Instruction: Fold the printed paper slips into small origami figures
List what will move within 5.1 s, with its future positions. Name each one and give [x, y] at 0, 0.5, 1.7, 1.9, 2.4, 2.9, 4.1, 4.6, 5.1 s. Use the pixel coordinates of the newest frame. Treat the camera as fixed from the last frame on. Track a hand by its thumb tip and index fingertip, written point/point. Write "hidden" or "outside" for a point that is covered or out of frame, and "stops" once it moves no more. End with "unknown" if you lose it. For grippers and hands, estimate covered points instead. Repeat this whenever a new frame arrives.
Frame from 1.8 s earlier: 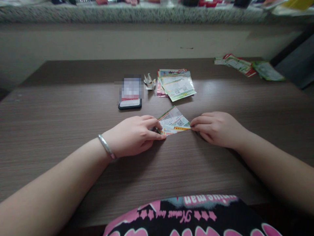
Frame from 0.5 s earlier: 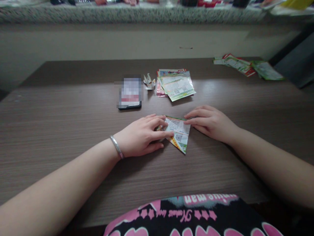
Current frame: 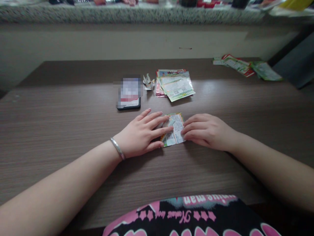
folded printed paper slip: [173, 130] [184, 123] [186, 123] [186, 122] [185, 122] [184, 123] [183, 123] [182, 124] [181, 125]
left hand: [164, 144]/[173, 130] [168, 142]/[172, 137] [166, 139]/[178, 132] [166, 139]/[178, 132] [166, 139]/[179, 133] [168, 139]/[178, 133] [166, 139]/[176, 134] [164, 138]/[172, 137] [167, 137]/[179, 132]
right hand: [189, 139]/[185, 140] [194, 132]/[193, 134] [194, 123]/[197, 125] [193, 122]/[196, 123] [186, 125]/[190, 124] [184, 126]/[188, 125] [184, 125]/[189, 124] [184, 125]/[188, 125] [182, 127]/[187, 126]

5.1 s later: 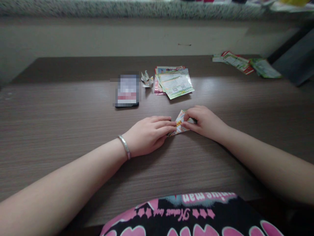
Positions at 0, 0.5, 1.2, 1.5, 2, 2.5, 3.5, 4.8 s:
left hand: [166, 135]/[178, 129] [165, 136]/[174, 131] [164, 140]/[176, 135] [165, 141]/[177, 135] [166, 141]/[178, 135] [168, 141]/[182, 137] [166, 142]/[179, 137] [167, 140]/[178, 132]
right hand: [181, 124]/[186, 124] [186, 123]/[185, 119] [186, 119]/[189, 118] [187, 119]/[190, 118] [186, 118]/[189, 118] [186, 118]/[190, 118] [184, 124]/[185, 116] [180, 128]/[185, 127]

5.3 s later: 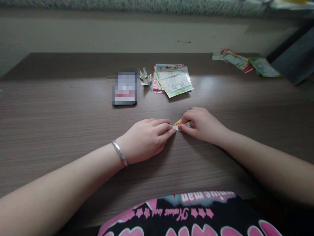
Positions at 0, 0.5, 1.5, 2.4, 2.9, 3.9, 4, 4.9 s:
folded printed paper slip: [180, 125] [179, 124] [179, 122] [179, 120] [179, 117] stops
left hand: [167, 140]/[177, 131] [167, 139]/[175, 131] [161, 138]/[174, 134] [165, 143]/[174, 140] [167, 144]/[180, 137] [165, 145]/[175, 139] stops
right hand: [179, 127]/[184, 127] [179, 127]/[185, 127] [177, 131]/[182, 128] [185, 119]/[185, 115] [183, 117]/[185, 116] [184, 133]/[178, 132] [184, 134]/[177, 133] [192, 117]/[189, 120]

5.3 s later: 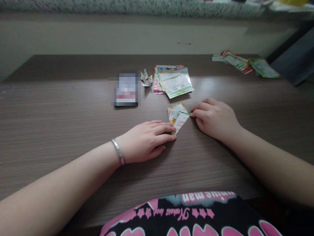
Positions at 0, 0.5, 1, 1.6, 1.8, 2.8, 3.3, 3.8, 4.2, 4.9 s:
left hand: [164, 145]/[176, 140] [163, 144]/[176, 139] [166, 147]/[178, 138] [166, 147]/[178, 139] [166, 147]/[177, 139] [167, 145]/[175, 143] [166, 147]/[175, 143] [168, 147]/[180, 136] [169, 145]/[177, 124] [168, 141]/[174, 126]
right hand: [196, 115]/[193, 117] [191, 120]/[186, 118] [186, 136]/[180, 137] [186, 139]/[178, 136] [185, 137]/[177, 136] [198, 119]/[187, 120] [198, 116]/[191, 114] [185, 122]/[181, 111] [185, 123]/[182, 117] [188, 123]/[182, 102]

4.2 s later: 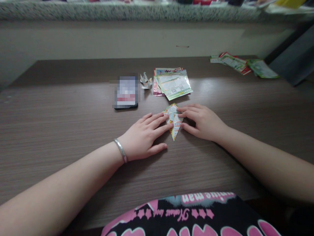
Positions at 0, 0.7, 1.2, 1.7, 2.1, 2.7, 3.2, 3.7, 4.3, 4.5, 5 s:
folded printed paper slip: [174, 120] [175, 124] [176, 126] [173, 129] [172, 129] [173, 128] [175, 126] [174, 125] [173, 120] [171, 120] [169, 124]
left hand: [167, 146]/[174, 126] [165, 142]/[171, 128] [165, 141]/[170, 129] [163, 138]/[166, 129] [162, 135]/[166, 121] [161, 130]/[167, 120] [162, 134]/[164, 130] [161, 130]/[162, 126] [157, 128]/[155, 131] [160, 129]/[153, 132] [164, 129]/[150, 132]
right hand: [181, 125]/[178, 119] [184, 125]/[178, 105] [186, 123]/[185, 121] [183, 133]/[179, 128] [182, 134]/[176, 128] [184, 129]/[177, 125] [192, 127]/[184, 124] [191, 129]/[185, 126] [192, 125]/[191, 128] [186, 126]/[190, 129] [179, 128]/[188, 130]

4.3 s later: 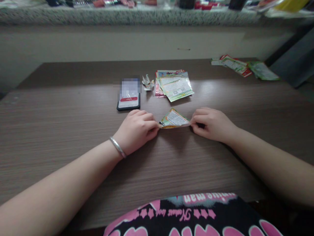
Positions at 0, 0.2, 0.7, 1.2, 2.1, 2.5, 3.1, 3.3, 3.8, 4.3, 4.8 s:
left hand: [159, 128]/[156, 131] [162, 129]/[155, 132] [165, 128]/[152, 131] [161, 131]/[152, 130] [159, 128]/[164, 125] [166, 136]/[167, 130] [169, 140]/[168, 135] [170, 142]/[166, 137] [169, 136]/[164, 137] [166, 130]/[160, 135] [165, 129]/[160, 131]
right hand: [193, 126]/[191, 128] [187, 126]/[191, 129] [180, 128]/[189, 130] [183, 129]/[191, 130] [187, 128]/[183, 128] [184, 131]/[182, 131] [183, 130]/[181, 130] [182, 130]/[181, 131] [181, 134]/[182, 135] [181, 134]/[180, 133] [180, 135]/[176, 134]

